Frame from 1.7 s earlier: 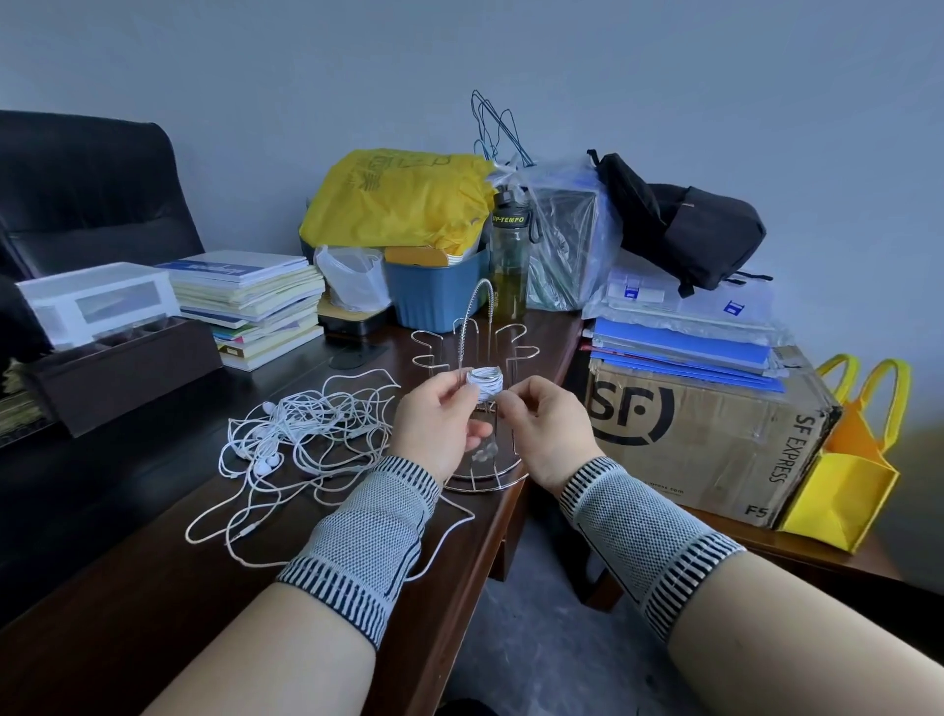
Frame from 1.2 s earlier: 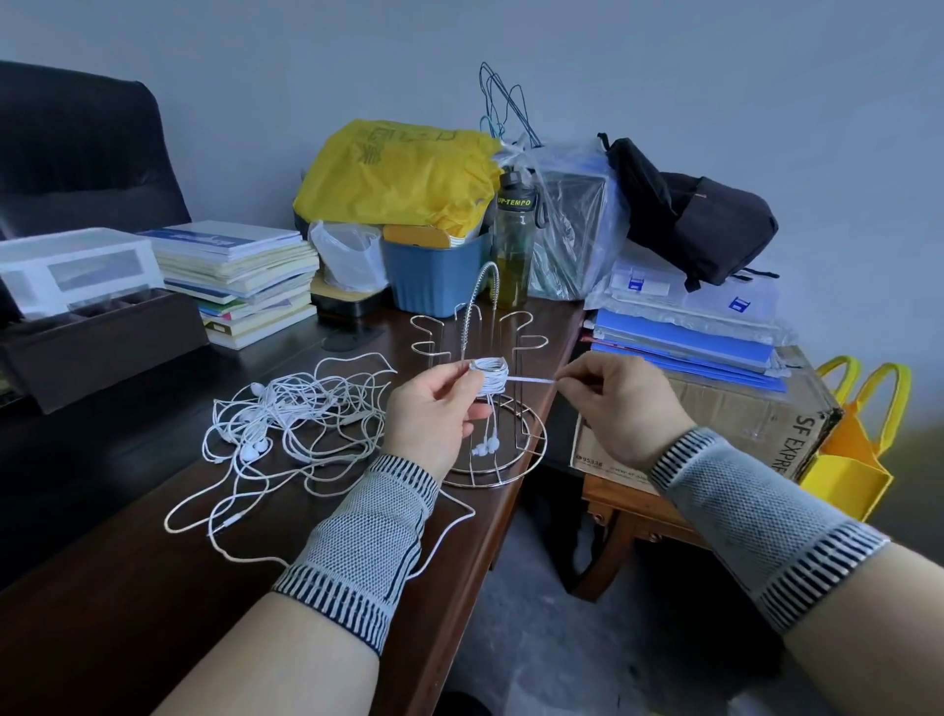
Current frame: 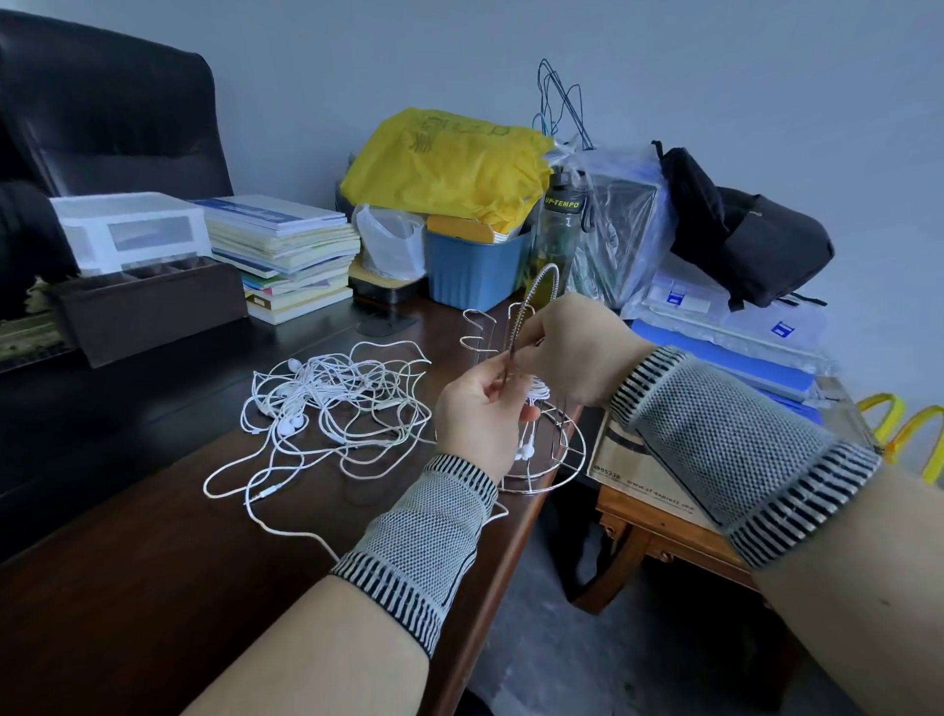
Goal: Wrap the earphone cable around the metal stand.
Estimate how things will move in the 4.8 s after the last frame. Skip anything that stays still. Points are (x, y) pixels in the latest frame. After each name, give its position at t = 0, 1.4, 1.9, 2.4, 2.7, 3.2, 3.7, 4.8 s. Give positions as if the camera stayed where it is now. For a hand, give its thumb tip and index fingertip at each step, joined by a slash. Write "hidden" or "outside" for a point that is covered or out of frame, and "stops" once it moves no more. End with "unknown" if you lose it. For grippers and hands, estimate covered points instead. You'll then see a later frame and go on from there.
metal wire stand: (527, 399) (528, 381) (519, 370) (522, 369) (524, 370) (525, 372) (526, 376) (523, 389)
white earphone cable: (535, 393) (544, 377) (546, 369) (547, 369) (549, 370) (550, 375) (545, 378) (532, 380)
left hand: (529, 360)/(532, 357) (516, 381)/(523, 348) (508, 393)/(524, 351) (514, 393)/(528, 348) (515, 391)/(531, 345) (517, 388)/(531, 348) (517, 390)/(534, 357) (526, 344)/(528, 380)
right hand: (525, 343)/(517, 363) (560, 378)/(561, 363) (531, 376)/(526, 379) (534, 386)/(539, 388) (542, 378)/(543, 389) (550, 368)/(557, 384) (550, 379)/(571, 348) (544, 342)/(541, 393)

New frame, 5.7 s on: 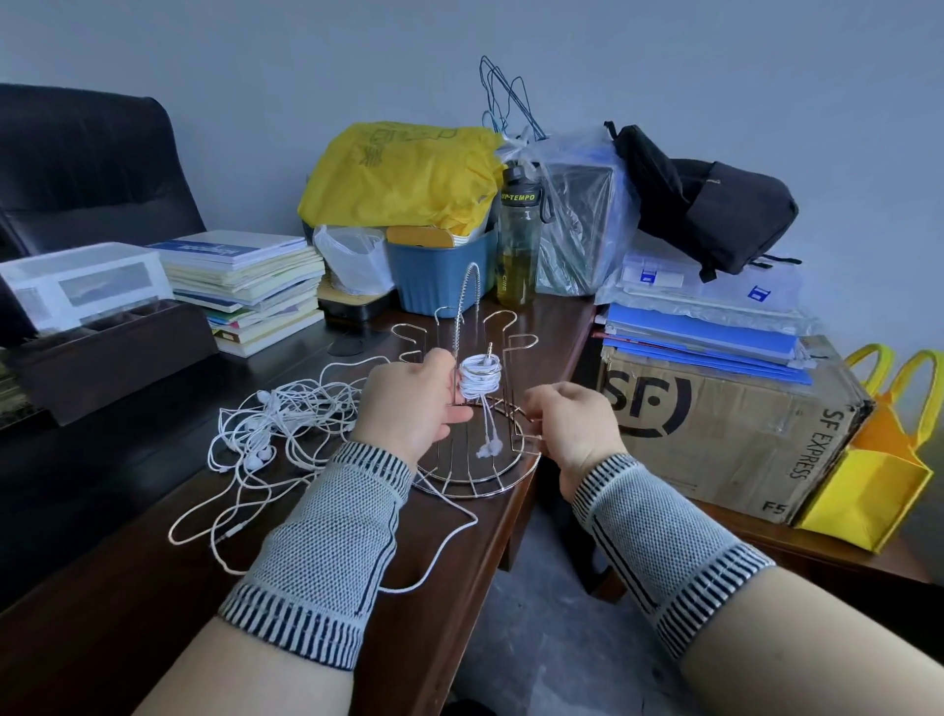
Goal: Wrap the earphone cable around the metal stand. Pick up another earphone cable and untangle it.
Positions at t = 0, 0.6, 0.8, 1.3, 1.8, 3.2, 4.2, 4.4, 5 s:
metal wire stand: (474, 396) (462, 381) (473, 376) (468, 363) (473, 368) (466, 363) stops
white earphone cable: (479, 378) (457, 363) (459, 356) (438, 339) stops
left hand: (442, 358)/(465, 383) (406, 394)/(417, 373) (410, 395)/(431, 385) (375, 451)/(395, 431) (278, 420)/(299, 410) (284, 441)/(266, 469) (280, 437)/(280, 457) (286, 436)/(280, 462) (297, 421)/(299, 427)
right hand: (530, 398)/(518, 402) (472, 458)/(495, 424) (455, 455)/(499, 430) (464, 435)/(470, 430) (434, 438)/(438, 441) (295, 443)/(289, 438) (290, 456)/(307, 452) (290, 457)/(308, 456) (281, 439)/(287, 422)

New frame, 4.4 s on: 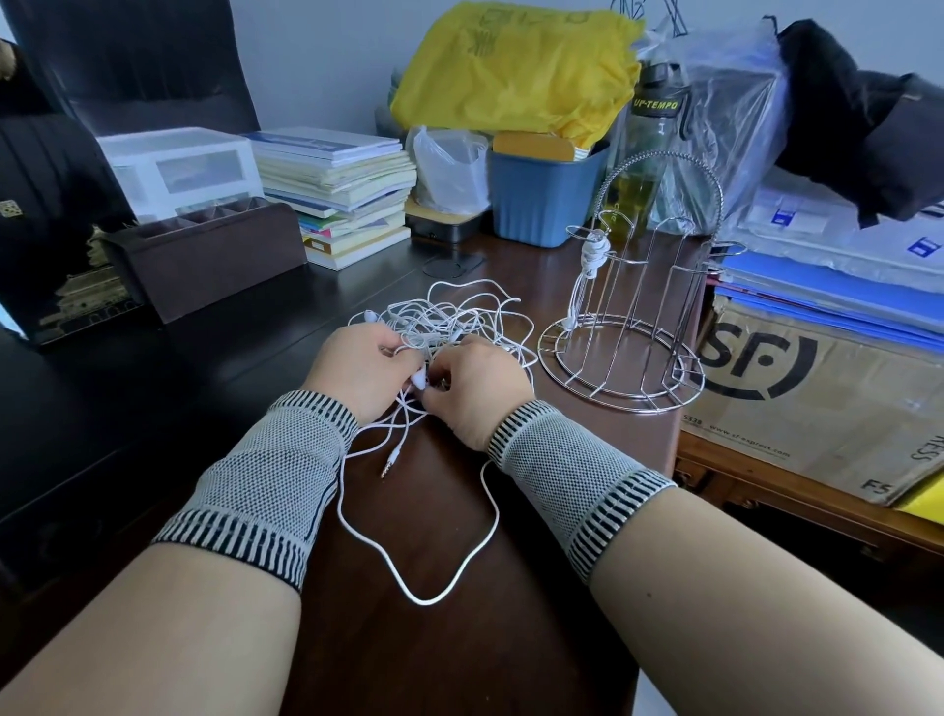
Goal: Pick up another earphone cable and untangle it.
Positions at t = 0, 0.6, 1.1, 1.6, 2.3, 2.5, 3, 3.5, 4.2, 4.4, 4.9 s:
tangled bunch of white earphones: (435, 337) (434, 341) (437, 355) (430, 362) (428, 366) (439, 367) (434, 372) (465, 369) (418, 348) (444, 347) (484, 367)
left hand: (415, 355)/(415, 382) (428, 339)/(429, 347) (339, 313)/(353, 328) (346, 310)/(358, 344) (369, 332)/(359, 325) (427, 366)/(395, 330) (267, 315)/(294, 304) (458, 410)/(461, 402) (301, 337)/(344, 301) (298, 347)/(299, 311) (440, 341)/(448, 332)
right hand: (418, 378)/(431, 380) (416, 357)/(421, 339) (543, 316)/(520, 321) (568, 332)/(569, 330) (501, 345)/(524, 395) (493, 330)/(493, 315) (510, 307)/(507, 324) (490, 296)/(492, 340) (493, 301)/(498, 293) (532, 271)/(548, 281) (528, 373)/(537, 381)

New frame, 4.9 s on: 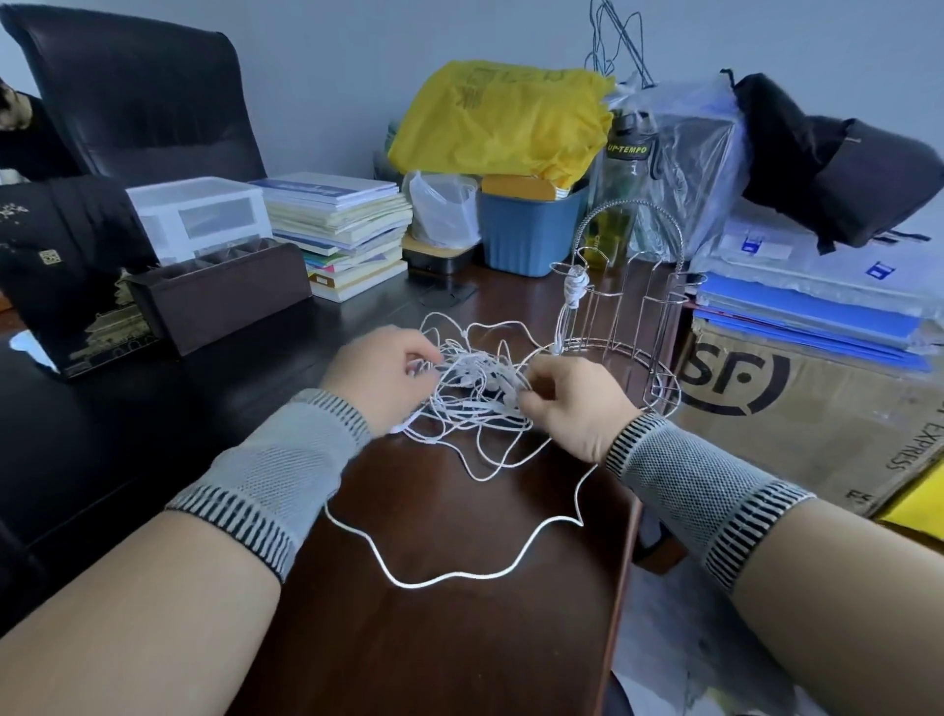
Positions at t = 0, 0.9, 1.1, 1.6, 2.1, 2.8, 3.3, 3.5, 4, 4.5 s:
tangled bunch of white earphones: (472, 388) (438, 397) (446, 406) (417, 425) (404, 414) (405, 408) (406, 404) (407, 409) (415, 408) (421, 401)
left hand: (435, 366)/(443, 359) (399, 343)/(399, 357) (437, 425)/(444, 413) (382, 439)/(405, 468) (353, 412)/(380, 436) (348, 393)/(375, 414) (330, 377)/(330, 406) (356, 343)/(338, 370) (390, 364)/(390, 340) (404, 319)/(410, 335)
right hand: (515, 393)/(523, 401) (504, 433)/(477, 434) (510, 426)/(487, 444) (440, 379)/(430, 378) (503, 404)/(502, 413) (490, 360)/(502, 361) (566, 324)/(566, 350) (561, 343)/(560, 379) (449, 374)/(434, 362) (472, 336)/(473, 343)

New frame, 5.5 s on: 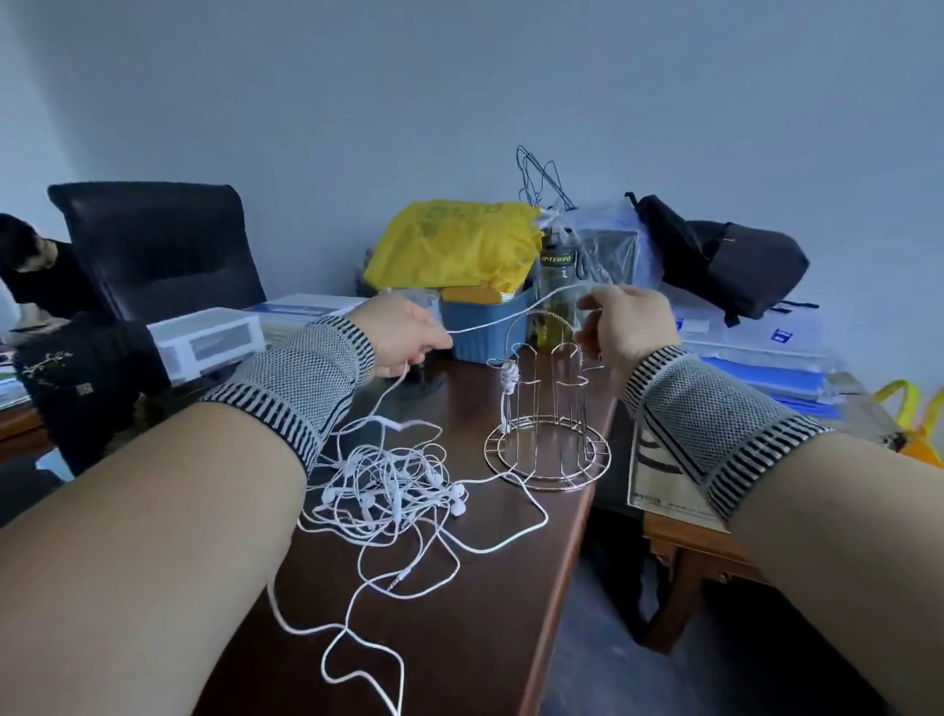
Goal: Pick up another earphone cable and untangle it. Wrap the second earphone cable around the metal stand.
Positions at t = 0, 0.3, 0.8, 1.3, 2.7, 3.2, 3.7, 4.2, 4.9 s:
white earphone cable: (494, 320) (519, 322) (549, 320) (516, 347) (536, 317) (571, 308) (540, 265) (527, 285) (475, 294)
left hand: (449, 342)/(442, 347) (504, 309)/(497, 313) (529, 336)/(525, 341) (548, 312)/(545, 311) (555, 300)/(549, 306) (563, 291)/(545, 303) (555, 313)/(531, 323) (542, 338)/(528, 338) (485, 308)/(485, 321)
right hand: (593, 299)/(578, 309) (558, 348)/(550, 341) (622, 316)/(619, 332) (512, 362)/(534, 375) (551, 311)/(558, 318) (585, 305)/(588, 317) (550, 256)/(543, 264) (543, 248)/(536, 260) (465, 386)/(466, 398)

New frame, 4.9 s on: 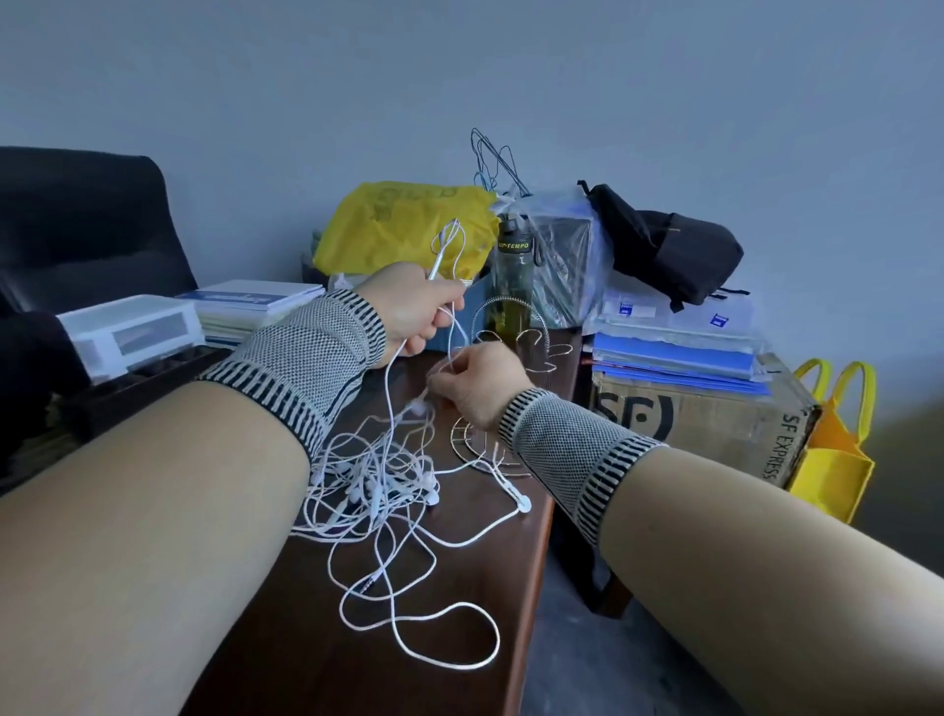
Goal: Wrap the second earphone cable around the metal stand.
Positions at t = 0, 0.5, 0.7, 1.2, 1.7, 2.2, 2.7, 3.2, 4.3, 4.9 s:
white earphone cable: (444, 281) (444, 301) (454, 313) (449, 329) (461, 317) (486, 356) (561, 336) (528, 324) (503, 324) (520, 320)
left hand: (455, 296)/(456, 308) (445, 300)/(439, 312) (449, 303)/(442, 313) (443, 336)/(441, 343) (376, 297)/(371, 323) (368, 334)/(350, 355) (558, 355)/(560, 363) (482, 335)/(469, 325) (479, 315)/(479, 317) (511, 312)/(499, 307)
right hand: (434, 376)/(435, 388) (466, 339)/(470, 349) (481, 357)/(485, 371) (471, 329)/(482, 338) (596, 319)/(601, 322) (648, 352)/(648, 358) (563, 326)/(573, 335) (577, 341)/(577, 333) (531, 335)/(535, 334) (567, 353)/(558, 347)

